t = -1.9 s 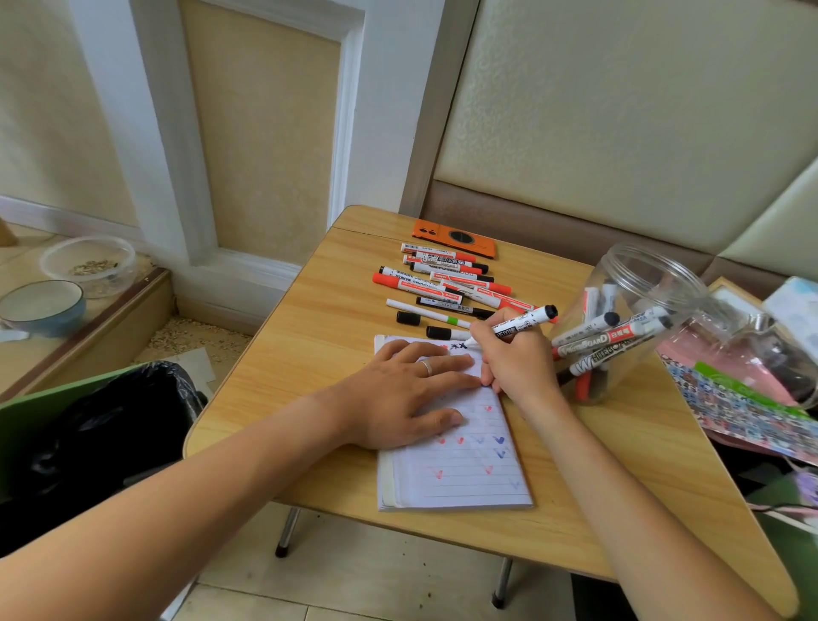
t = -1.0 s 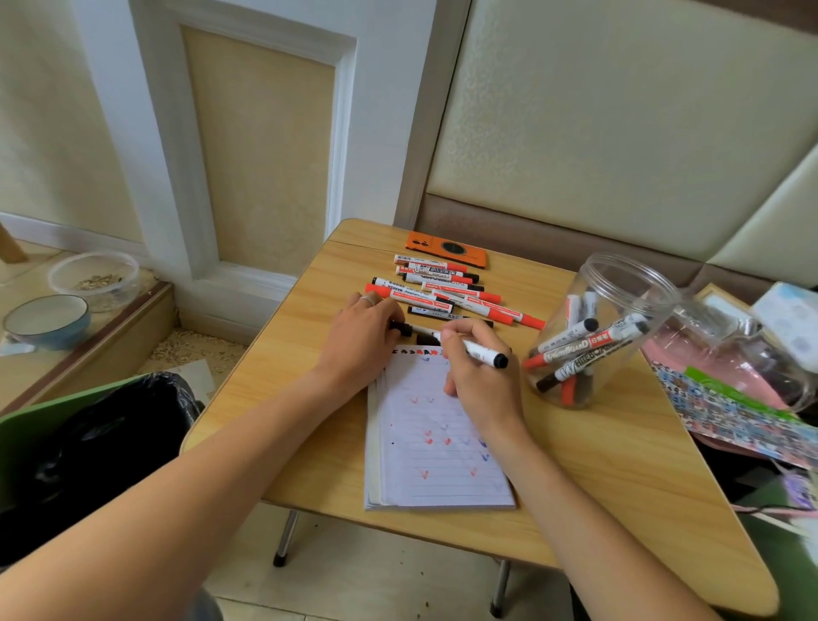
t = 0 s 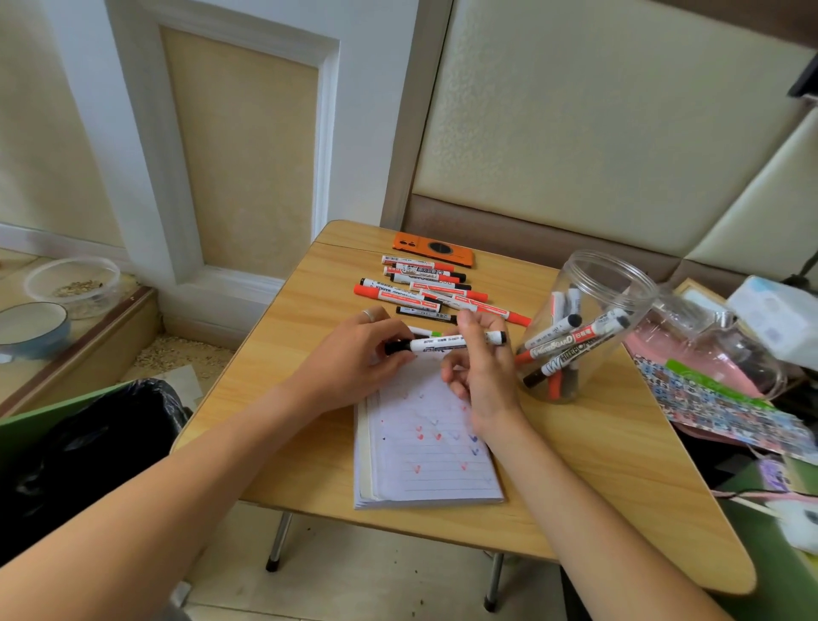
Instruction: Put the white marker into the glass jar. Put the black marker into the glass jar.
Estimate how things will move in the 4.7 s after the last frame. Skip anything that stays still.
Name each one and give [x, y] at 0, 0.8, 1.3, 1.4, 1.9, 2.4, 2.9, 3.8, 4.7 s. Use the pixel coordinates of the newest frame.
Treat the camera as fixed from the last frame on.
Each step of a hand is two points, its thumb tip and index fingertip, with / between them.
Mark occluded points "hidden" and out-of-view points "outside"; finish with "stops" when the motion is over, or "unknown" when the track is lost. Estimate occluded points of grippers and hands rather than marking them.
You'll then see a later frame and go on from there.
white marker with black end: [447, 342] [424, 343] [420, 346] [420, 346] [476, 282] [609, 266] [563, 309] stops
black marker cap: [396, 346] [388, 342] [384, 345] [385, 345] [425, 290] [568, 299] hidden hidden hidden
black marker with white barrel: [462, 345] [462, 345] [462, 345] [462, 345] [462, 345] [462, 345] [462, 345] [441, 341] [435, 362]
black marker cap: [416, 339] [416, 339] [416, 339] [416, 339] [416, 339] [416, 339] [416, 339] [422, 338] [410, 358]
left hand: [411, 354]/[415, 341] [419, 345]/[417, 335] [412, 344]/[407, 342] [413, 344]/[409, 340] [414, 356]/[407, 318] [424, 385]/[416, 363] [422, 387]/[411, 362] [420, 387]/[401, 343] [413, 358]/[413, 366]
right hand: [460, 314]/[462, 324] [448, 328]/[436, 339] [441, 326]/[433, 349] [442, 327]/[436, 351] [496, 276]/[508, 264] [642, 241]/[642, 221] [588, 254]/[592, 251] [453, 340]/[448, 335] [425, 363]/[427, 359]

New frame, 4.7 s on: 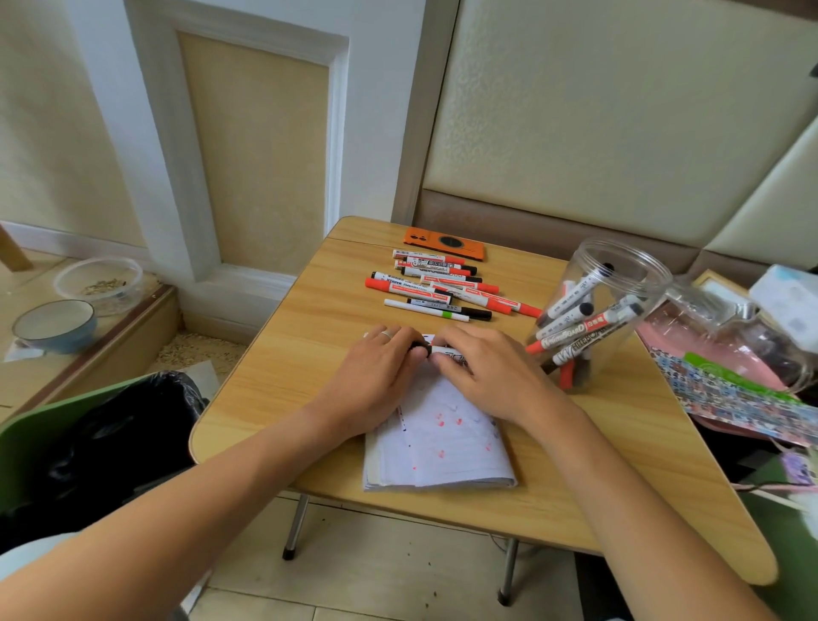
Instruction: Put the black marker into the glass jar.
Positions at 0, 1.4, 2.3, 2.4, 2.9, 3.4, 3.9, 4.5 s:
black marker with white barrel: [445, 351] [423, 354] [428, 358] [425, 358] [456, 323] [457, 304] [441, 322] [439, 325]
black marker cap: [419, 347] [414, 349] [381, 313] [392, 314] [397, 323] stops
left hand: [422, 346]/[422, 356] [411, 346]/[406, 359] [387, 314]/[395, 310] [397, 313]/[403, 308] [411, 358]/[387, 306] [402, 362]/[382, 334] [396, 359]/[395, 322] [399, 375]/[392, 321]
right hand: [435, 352]/[437, 348] [415, 358]/[433, 361] [417, 355]/[429, 354] [415, 355]/[428, 354] [462, 322]/[452, 306] [424, 311]/[420, 306] [411, 327]/[411, 336] [411, 330]/[408, 334]

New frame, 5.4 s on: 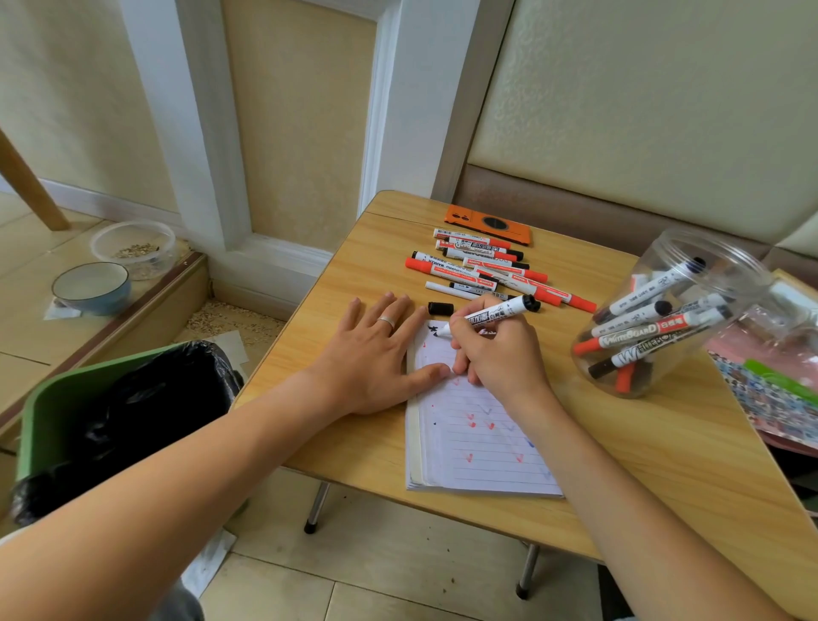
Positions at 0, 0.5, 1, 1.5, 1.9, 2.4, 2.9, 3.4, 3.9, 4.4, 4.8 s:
black marker with white barrel: [491, 314] [489, 314] [486, 312] [483, 314] [490, 314] [502, 318] [534, 317] [526, 312] [467, 325] [456, 332] [462, 336]
black marker cap: [440, 309] [440, 309] [440, 309] [440, 309] [440, 309] [440, 309] [434, 310] [441, 313] [406, 311] [407, 323] [409, 327]
left hand: [445, 364]/[427, 300] [446, 364]/[427, 297] [446, 364]/[430, 302] [446, 363]/[430, 302] [446, 364]/[430, 302] [436, 325]/[422, 293] [431, 309]/[438, 303] [444, 320]/[447, 307] [430, 316]/[426, 312] [456, 327]/[456, 323] [457, 327]/[456, 324]
right hand: [455, 319]/[454, 322] [454, 318]/[453, 321] [455, 312]/[456, 320] [452, 314]/[452, 321] [457, 313]/[459, 321] [457, 315]/[456, 322] [474, 304]/[473, 304] [465, 304]/[462, 309] [483, 305]/[469, 312] [466, 311]/[457, 329] [463, 310]/[456, 327]

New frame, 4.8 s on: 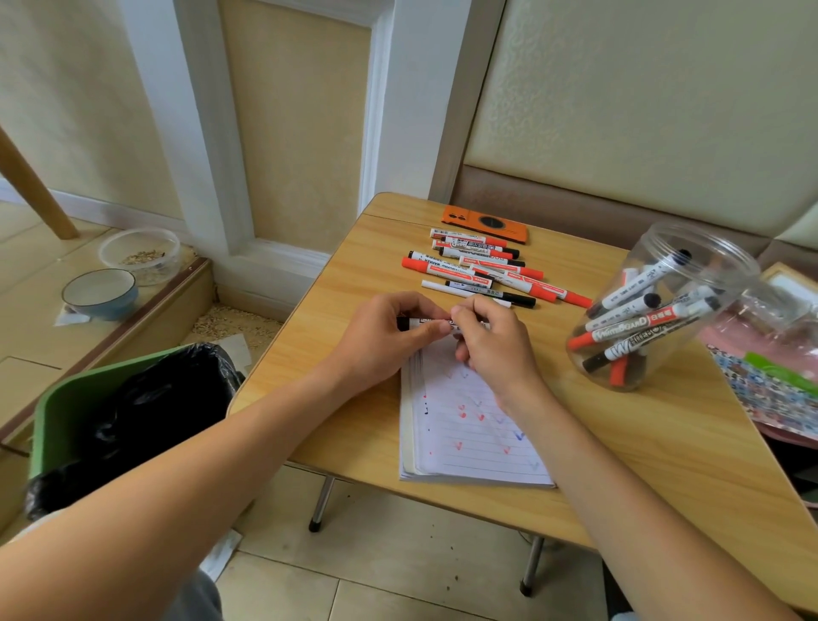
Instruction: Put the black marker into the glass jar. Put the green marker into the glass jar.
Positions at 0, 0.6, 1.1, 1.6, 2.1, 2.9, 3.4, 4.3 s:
black marker with white barrel: [442, 325] [385, 267] [393, 264] [396, 277] stops
black marker cap: [403, 323] hidden hidden [345, 318] [345, 318] [345, 318] [345, 318] hidden
thin white marker with green band: [465, 293] [465, 293] [465, 293] [464, 289] [477, 261] [504, 305] [498, 306] [421, 320]
small white marker cap: [502, 302] [502, 302] hidden hidden hidden [445, 325] [443, 327] hidden
left hand: [450, 323]/[449, 320] [384, 280]/[370, 280] [412, 289]/[390, 282] [447, 337]/[428, 314] [447, 336]/[428, 311] [445, 319]/[431, 331] [446, 321]/[432, 340] [419, 310]/[403, 329]
right hand: [457, 306]/[450, 324] [461, 315]/[453, 308] [468, 314]/[454, 309] [491, 291]/[484, 287] [491, 280]/[497, 275] [450, 306]/[452, 320] [456, 306]/[454, 318] [429, 322]/[431, 329]

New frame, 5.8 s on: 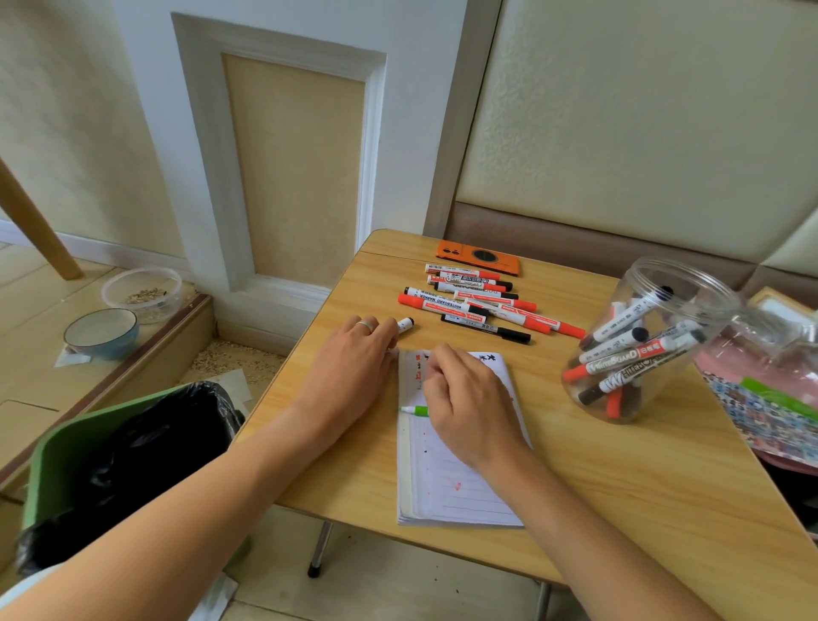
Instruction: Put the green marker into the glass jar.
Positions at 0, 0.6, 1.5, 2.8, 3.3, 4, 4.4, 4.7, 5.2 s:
thin white marker with green band: [422, 411] [426, 391] [493, 338] [472, 350] [473, 350] [474, 351] [475, 348] [472, 351] [489, 348]
left hand: [394, 345]/[391, 343] [396, 361]/[417, 341] [428, 405]/[432, 373] [426, 428]/[430, 376] [427, 427]/[428, 374] [427, 429]/[430, 376] [425, 428]/[429, 376] [429, 425]/[432, 374] [416, 335]/[420, 333]
right hand: [433, 370]/[435, 382] [418, 397]/[420, 389] [459, 329]/[457, 330] [433, 354]/[442, 362] [434, 352]/[442, 360] [435, 355]/[443, 362] [438, 351]/[443, 357] [433, 355]/[441, 364] [449, 345]/[456, 355]

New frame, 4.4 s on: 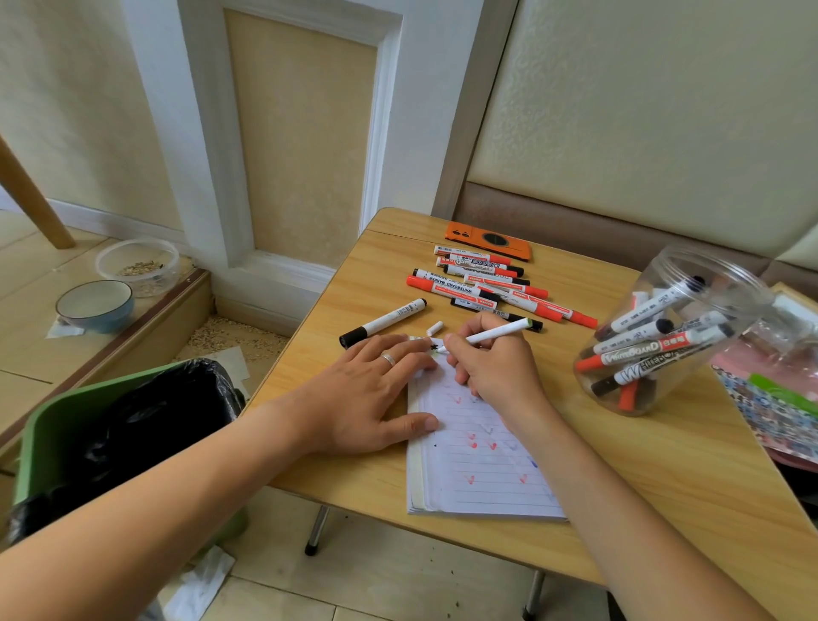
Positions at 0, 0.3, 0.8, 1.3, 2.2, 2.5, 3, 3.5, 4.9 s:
thin white marker with green band: [488, 334] [485, 337] [501, 335] [507, 334] [491, 328] [483, 332] [467, 337] [467, 337] [636, 362]
small white marker cap: [436, 328] [436, 328] [436, 328] [437, 328] [441, 329] [441, 331] [426, 336] [425, 342] hidden
left hand: [436, 415]/[439, 361] [440, 412]/[443, 360] [427, 319]/[430, 316] [437, 315]/[433, 314] [440, 329]/[439, 327] [449, 326]/[446, 332] [470, 336]/[472, 333] [467, 335]/[465, 334] [466, 372]/[447, 345]
right hand: [449, 336]/[455, 342] [443, 340]/[452, 349] [461, 331]/[468, 340] [473, 323]/[475, 331] [500, 294]/[475, 319] [498, 308]/[492, 315] [494, 311]/[482, 324] [486, 315]/[485, 327] [663, 255]/[668, 282]

